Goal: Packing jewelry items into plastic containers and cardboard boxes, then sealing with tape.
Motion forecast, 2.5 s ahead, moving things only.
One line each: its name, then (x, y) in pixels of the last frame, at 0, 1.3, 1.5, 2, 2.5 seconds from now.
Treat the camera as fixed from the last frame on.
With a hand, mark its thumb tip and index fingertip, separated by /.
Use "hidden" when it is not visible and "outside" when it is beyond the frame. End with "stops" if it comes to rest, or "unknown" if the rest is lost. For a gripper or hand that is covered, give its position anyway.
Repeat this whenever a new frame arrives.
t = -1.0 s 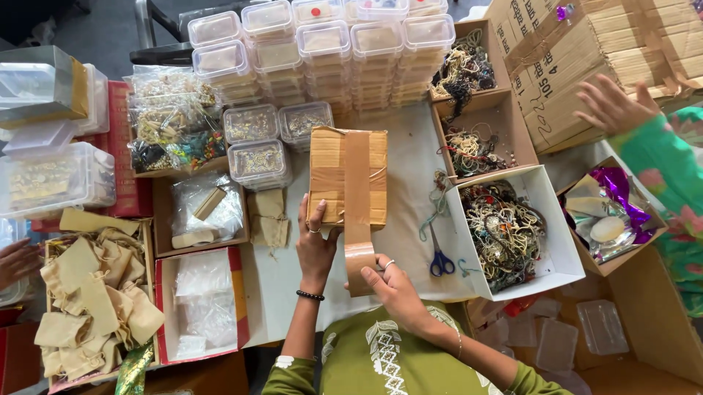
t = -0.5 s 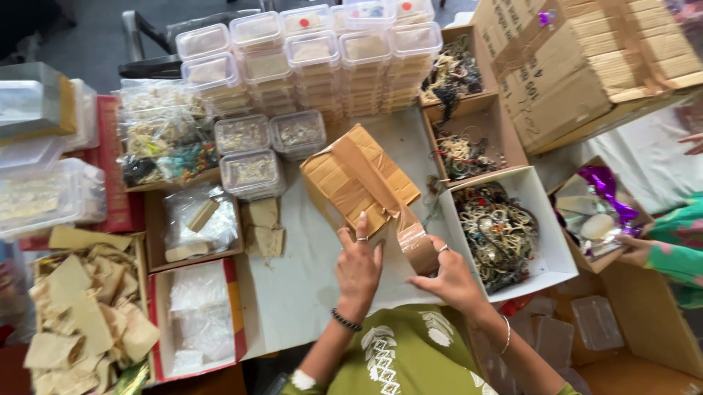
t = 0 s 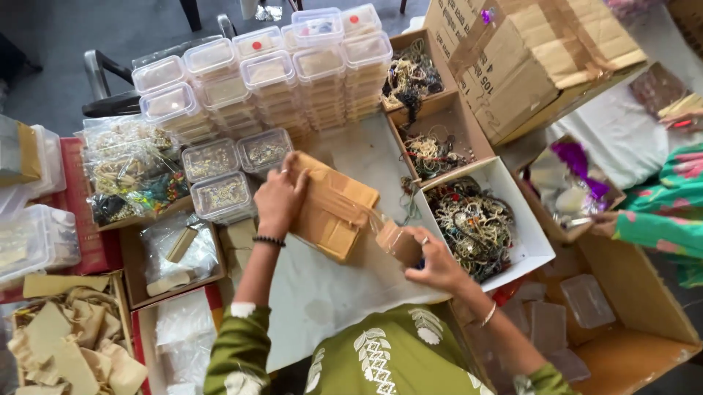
small taped cardboard box: (327, 205) (312, 235) stops
brown packing tape roll: (400, 244) (399, 183) (392, 182) (400, 184) (350, 187)
left hand: (307, 174)/(289, 153) (273, 225)/(266, 209) (272, 224)/(266, 207) (251, 233)/(259, 205) (225, 238)/(258, 204)
right hand: (402, 268)/(402, 227) (405, 173)/(391, 158) (406, 173)/(401, 155) (419, 168)/(409, 149) (393, 188)/(346, 140)

